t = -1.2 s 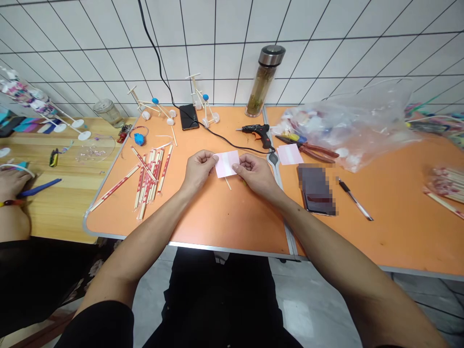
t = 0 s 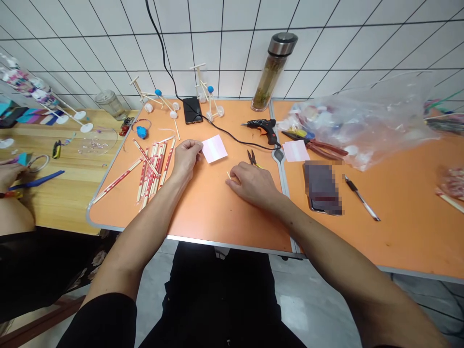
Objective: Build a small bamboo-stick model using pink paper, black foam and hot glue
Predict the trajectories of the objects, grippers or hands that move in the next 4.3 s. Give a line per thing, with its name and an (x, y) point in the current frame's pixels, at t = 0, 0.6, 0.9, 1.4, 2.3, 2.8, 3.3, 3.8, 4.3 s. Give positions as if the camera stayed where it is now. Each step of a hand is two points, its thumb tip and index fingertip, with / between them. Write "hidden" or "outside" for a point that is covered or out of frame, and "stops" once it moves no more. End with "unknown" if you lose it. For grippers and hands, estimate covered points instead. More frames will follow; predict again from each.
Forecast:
pink paper square: (214, 149) (216, 166) (222, 171) stops
short bamboo stick: (229, 176) (230, 166) (231, 161) (230, 163) (227, 169) (231, 166) (230, 167) (228, 168) (228, 172)
left hand: (202, 146)/(201, 147) (208, 160)/(206, 157) (228, 155)/(225, 155) (232, 154)/(225, 159) (235, 157)/(228, 163) (235, 166)/(230, 168) (234, 166)/(229, 168) (231, 165)/(228, 168) (222, 158)/(222, 158)
right hand: (231, 178)/(234, 180) (234, 175)/(231, 178) (235, 166)/(233, 165) (232, 168)/(232, 163) (227, 177)/(224, 158) (228, 176)/(230, 160) (227, 176)/(228, 160) (228, 177)/(227, 160) (229, 181)/(227, 166)

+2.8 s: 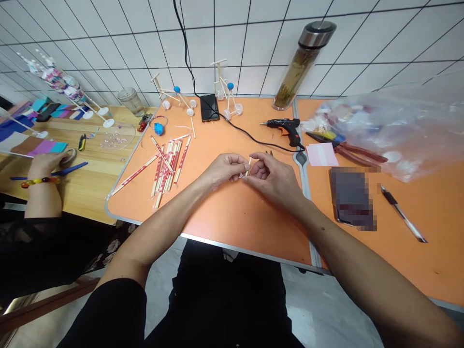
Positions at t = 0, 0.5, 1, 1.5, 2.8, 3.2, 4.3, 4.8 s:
short bamboo stick: (249, 166) (247, 168) (245, 168) (245, 173) (243, 183) stops
long bamboo stick: (193, 126) (193, 126) (193, 126) (193, 126) hidden hidden (175, 113) (177, 125)
left hand: (252, 167)/(247, 169) (252, 166)/(246, 169) (248, 166)/(245, 168) (239, 158)/(239, 157) unknown
right hand: (244, 177)/(247, 160) (243, 177)/(245, 160) (243, 178)/(244, 160) (244, 182)/(243, 166) (246, 190)/(243, 177) (245, 190)/(242, 177) (245, 187)/(242, 176) (247, 185)/(242, 178)

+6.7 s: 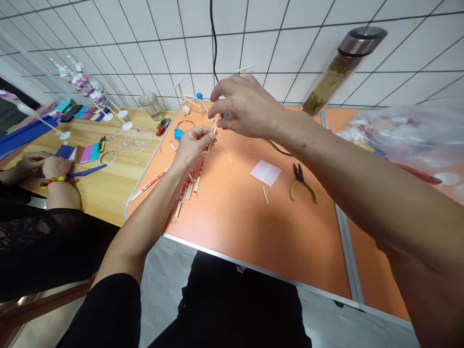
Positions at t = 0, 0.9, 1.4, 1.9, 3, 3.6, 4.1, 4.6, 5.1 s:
long bamboo stick: (215, 128) (183, 82) (181, 90) (180, 85) (180, 86) (180, 87) (180, 88) (188, 100) (231, 123)
left hand: (222, 131)/(214, 136) (192, 129)/(191, 125) (195, 131)/(197, 127) (197, 132)/(198, 128) (201, 134)/(201, 130) (201, 135)/(202, 132) (202, 134)/(202, 132) (191, 119)/(186, 118) (227, 136)/(223, 137)
right hand: (213, 124)/(209, 119) (185, 80)/(185, 83) (181, 82)/(179, 85) (184, 81)/(179, 85) (183, 82)/(179, 85) (183, 83)/(180, 86) (182, 82)/(180, 85) (190, 105)/(188, 103) (219, 130)/(233, 126)

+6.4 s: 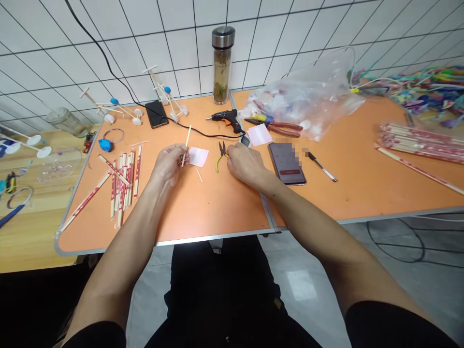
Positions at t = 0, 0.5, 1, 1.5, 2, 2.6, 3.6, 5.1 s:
long bamboo stick: (186, 145) (186, 146) (183, 146) (185, 147) (195, 156) (199, 151) (189, 144) (195, 150)
red-handled long-nose pliers: (277, 127) (277, 127) (274, 125) (289, 92) (204, 149) (201, 155) (201, 155) (208, 157)
left hand: (190, 149)/(187, 151) (188, 149)/(187, 151) (187, 149)/(184, 151) (187, 149)/(185, 152) (197, 159)/(197, 164) (203, 152)/(199, 156) (193, 149)/(187, 153) (196, 154)/(195, 156)
right hand: (234, 157)/(227, 157) (272, 127)/(279, 129) (278, 129)/(283, 123) (304, 99)/(299, 100) (214, 161)/(214, 166) (201, 173)/(206, 172) (205, 168)/(202, 164) (214, 165)/(211, 162)

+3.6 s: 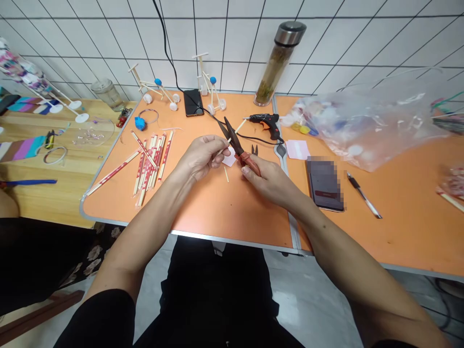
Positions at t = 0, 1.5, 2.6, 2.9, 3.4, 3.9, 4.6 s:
long bamboo stick: (230, 139) (234, 147) (232, 149) (233, 149) (232, 148) (223, 159) hidden
red-handled long-nose pliers: (241, 154) (245, 157) (243, 159) (244, 160) (244, 160) (245, 161) (253, 159)
left hand: (232, 145)/(226, 148) (234, 151)/(232, 153) (232, 151)/(230, 154) (231, 152)/(230, 155) (230, 152)/(230, 157) (233, 155)/(229, 157) (225, 150)/(226, 151)
right hand: (240, 168)/(235, 163) (247, 166)/(242, 162) (245, 170)/(237, 164) (245, 170)/(240, 167) (245, 170)/(243, 170) (246, 170)/(246, 173) (252, 168)/(256, 171)

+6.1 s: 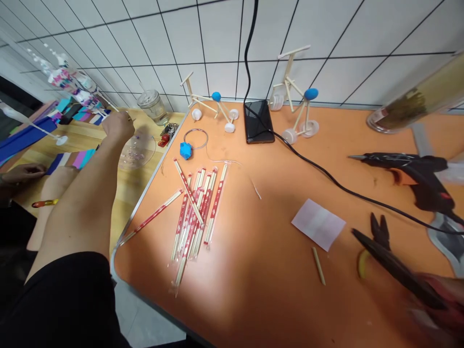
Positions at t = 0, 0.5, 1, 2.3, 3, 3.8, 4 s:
long bamboo stick: hidden hidden (307, 234) (362, 251) (403, 282) (406, 291) (390, 293)
cut bamboo stick piece: (111, 104) (209, 184) (328, 217) (371, 253) (421, 281) (425, 287) (410, 288)
red-handled long-nose pliers: hidden (312, 328) (318, 343) outside stops
left hand: (132, 124)/(129, 125) (222, 177)/(204, 180) (330, 209)/(343, 220) (430, 265)/(369, 253) (406, 270)/(366, 266) (414, 291)/(372, 277) (398, 276)/(382, 285)

